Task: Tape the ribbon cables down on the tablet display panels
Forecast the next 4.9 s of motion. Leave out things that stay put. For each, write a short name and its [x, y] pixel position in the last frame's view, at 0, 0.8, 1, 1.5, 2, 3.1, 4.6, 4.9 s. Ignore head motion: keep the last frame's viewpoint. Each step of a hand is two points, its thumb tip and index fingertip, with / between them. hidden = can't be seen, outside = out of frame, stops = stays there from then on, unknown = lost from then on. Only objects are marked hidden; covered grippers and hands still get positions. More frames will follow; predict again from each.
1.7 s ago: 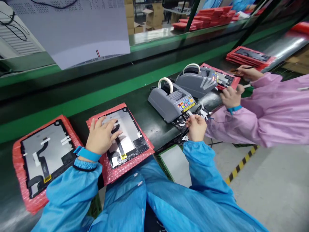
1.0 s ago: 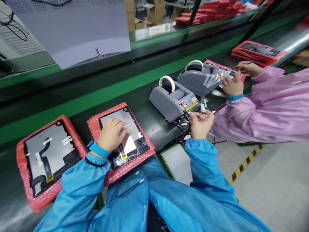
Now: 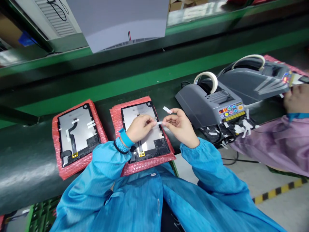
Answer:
white tape strip: [168, 110] [164, 114] [164, 113] [166, 115] [160, 120] [156, 123] hidden hidden
left hand: [155, 123]/[154, 126] [156, 124]/[153, 129] [155, 125]/[153, 129] [150, 121]/[148, 120] [154, 119]/[153, 124] [153, 121]/[151, 124] [120, 134]/[118, 128] [118, 134]/[118, 129]
right hand: [161, 123]/[169, 113] [160, 126]/[165, 116] [160, 126]/[165, 116] [164, 119]/[167, 118] [163, 121]/[161, 121] [159, 122]/[161, 124] [149, 131]/[152, 119] [143, 130]/[145, 114]

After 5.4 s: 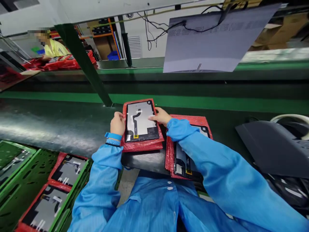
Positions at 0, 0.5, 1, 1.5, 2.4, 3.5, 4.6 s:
left hand: [124, 120]/[124, 117] [149, 138]/[147, 135] [159, 147]/[156, 144] [155, 146]/[155, 146] [183, 155]/[191, 141] [183, 155]/[191, 141] [210, 151]/[207, 140]
right hand: [148, 119]/[150, 110] [235, 160]/[227, 150] outside outside [197, 137]/[196, 140] [198, 137]/[211, 141] outside

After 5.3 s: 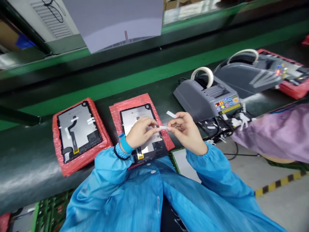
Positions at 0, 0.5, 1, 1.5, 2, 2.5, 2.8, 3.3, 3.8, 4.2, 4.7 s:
white tape strip: [171, 114] [164, 112] [163, 114] [161, 116] [164, 116] [157, 124] [155, 124] [154, 126] [154, 126] hidden hidden
white tape strip: [163, 128] [156, 123] [158, 127] [157, 129] [155, 129] [155, 129] [155, 129] [155, 129] [155, 129] hidden hidden
left hand: [161, 129]/[158, 127] [153, 124]/[150, 128] [155, 127]/[152, 131] [154, 128]/[151, 133] [150, 125]/[148, 126] [151, 123]/[150, 126] [151, 123]/[150, 126] [151, 124]/[150, 127] [150, 125]/[147, 123] [120, 137]/[119, 139] [121, 137]/[123, 139]
right hand: [167, 127]/[175, 118] [159, 123]/[167, 115] [158, 126]/[165, 118] [159, 128]/[164, 118] [162, 122]/[166, 120] [160, 122]/[160, 125] [157, 123]/[159, 125] [157, 124]/[158, 126] [154, 124]/[162, 123] [157, 123]/[161, 125] [148, 121]/[153, 121]

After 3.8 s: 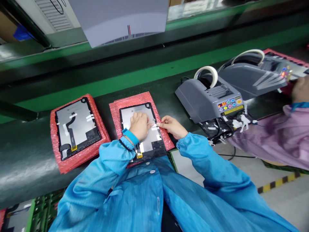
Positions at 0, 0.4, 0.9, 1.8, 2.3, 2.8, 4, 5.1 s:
tablet display panel on red bubble wrap: [141, 131] [141, 132] [144, 131] [80, 132] [77, 134] [73, 134] [75, 125] [75, 125]
white tape strip: hidden hidden hidden hidden hidden hidden [150, 110] [132, 112]
left hand: [151, 124]/[148, 122] [120, 135]/[118, 137] [121, 135]/[123, 137] [58, 142]/[60, 144] [66, 143]/[63, 138] [98, 145]/[96, 134] [130, 128]/[134, 116] [131, 130]/[135, 117]
right hand: [155, 123]/[163, 123] [157, 122]/[161, 125] [149, 120]/[154, 120] [91, 119]/[95, 118] [95, 128]/[102, 126] [108, 145]/[110, 146] [152, 111]/[156, 115] [142, 108]/[150, 111]

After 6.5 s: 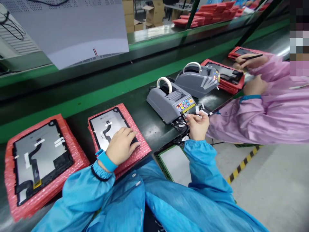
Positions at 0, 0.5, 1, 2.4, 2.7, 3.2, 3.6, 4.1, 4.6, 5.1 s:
white tape strip: [197, 110] [143, 118] [134, 116] [129, 120] [126, 124] [125, 125] [126, 125] [127, 126] hidden hidden
white tape strip: [185, 115] [140, 133] [131, 128] [126, 129] [126, 129] [126, 129] [126, 129] [126, 129] hidden hidden
left hand: [139, 142]/[138, 134] [139, 131]/[137, 134] [127, 129]/[126, 133] [120, 125]/[119, 124] [122, 123]/[123, 126] [121, 124]/[122, 128] [122, 124]/[122, 129] [125, 125]/[120, 127] [97, 151]/[98, 148] [99, 151]/[98, 146]
right hand: [187, 115]/[198, 115] [141, 131]/[145, 120] [130, 128]/[137, 118] [129, 120]/[132, 121] [126, 122]/[129, 125] [126, 123]/[128, 125] [127, 124]/[129, 125] [124, 126]/[132, 121] [126, 123]/[130, 123] [118, 131]/[123, 124]

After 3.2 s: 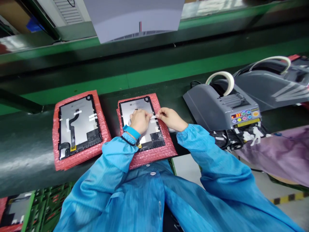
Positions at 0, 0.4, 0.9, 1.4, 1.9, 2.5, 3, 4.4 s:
tablet display panel on red bubble wrap: [141, 124] [141, 124] [141, 124] [142, 125] [142, 129] [66, 129] [5, 139] [62, 133]
stack of display panels in red bubble wrap: hidden hidden hidden hidden hidden hidden [77, 165] [88, 156]
left hand: [150, 114]/[149, 119] [151, 115]/[148, 119] [152, 116]/[147, 117] [122, 134]/[122, 131] [123, 135]/[123, 130] [31, 165]/[29, 159] [2, 148]/[38, 141] [73, 144]/[79, 140]
right hand: [156, 116]/[158, 118] [155, 116]/[158, 118] [152, 117]/[161, 114] [155, 115]/[160, 116] [148, 122]/[153, 116] [82, 109]/[87, 101] unknown

